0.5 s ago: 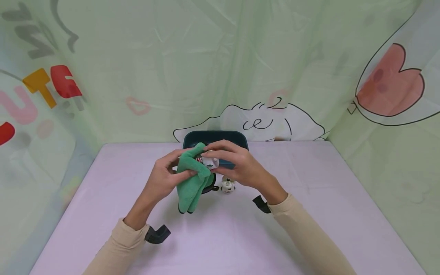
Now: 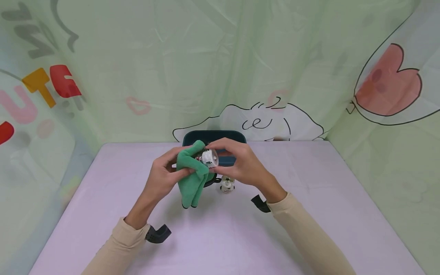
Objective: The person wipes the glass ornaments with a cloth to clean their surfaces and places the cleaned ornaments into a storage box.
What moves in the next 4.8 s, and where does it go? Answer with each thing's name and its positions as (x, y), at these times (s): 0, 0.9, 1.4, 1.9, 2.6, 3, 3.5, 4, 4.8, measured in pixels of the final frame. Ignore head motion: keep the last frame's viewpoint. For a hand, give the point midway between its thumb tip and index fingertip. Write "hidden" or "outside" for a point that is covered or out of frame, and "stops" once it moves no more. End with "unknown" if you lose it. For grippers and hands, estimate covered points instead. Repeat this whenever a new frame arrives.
snow globe with red figure: (207, 158) (207, 160) (207, 159) (208, 163) (209, 163) (212, 168) (207, 156) stops

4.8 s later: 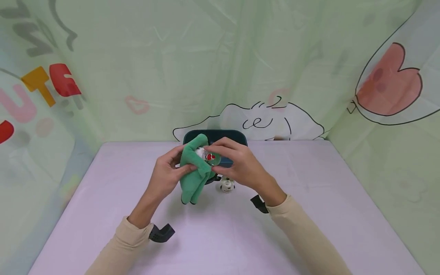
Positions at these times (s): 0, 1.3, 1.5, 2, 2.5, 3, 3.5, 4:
green cleaning cloth: (195, 170) (187, 166) (191, 167) (195, 174) (191, 169) (190, 167) (190, 175) (181, 180)
snow globe with red figure: (209, 157) (209, 162) (208, 160) (209, 152) (208, 158) (207, 160) (204, 153) (204, 144)
left hand: (205, 156) (196, 150) (200, 152) (205, 158) (200, 152) (198, 151) (200, 159) (189, 165)
right hand: (218, 160) (218, 165) (218, 164) (220, 154) (218, 162) (216, 164) (213, 156) (211, 142)

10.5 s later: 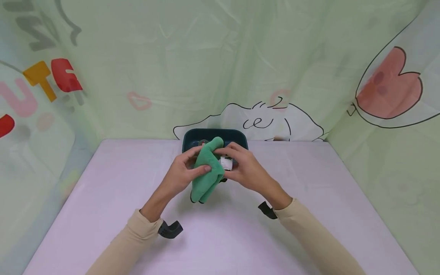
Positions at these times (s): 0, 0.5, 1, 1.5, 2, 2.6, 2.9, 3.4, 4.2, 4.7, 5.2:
green cleaning cloth: (208, 170) (206, 170) (207, 169) (204, 167) (203, 167) (201, 170) (200, 172) (203, 170) (203, 169) (201, 173) (199, 172)
snow globe with white and green figure: (225, 163) (220, 161) (220, 156) (217, 155) (216, 156) stops
left hand: (219, 157) (217, 155) (218, 155) (216, 157) (214, 156) (212, 154) (211, 154) (213, 157) (213, 157) (211, 155) (208, 152)

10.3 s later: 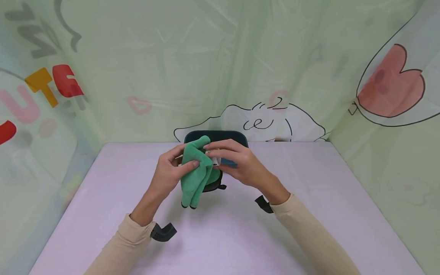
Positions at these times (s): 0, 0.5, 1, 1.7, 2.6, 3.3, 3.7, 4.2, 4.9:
right hand: (222, 163) (223, 158) (221, 154) (219, 158) (219, 162) (219, 157) (220, 157) (219, 161) (216, 163)

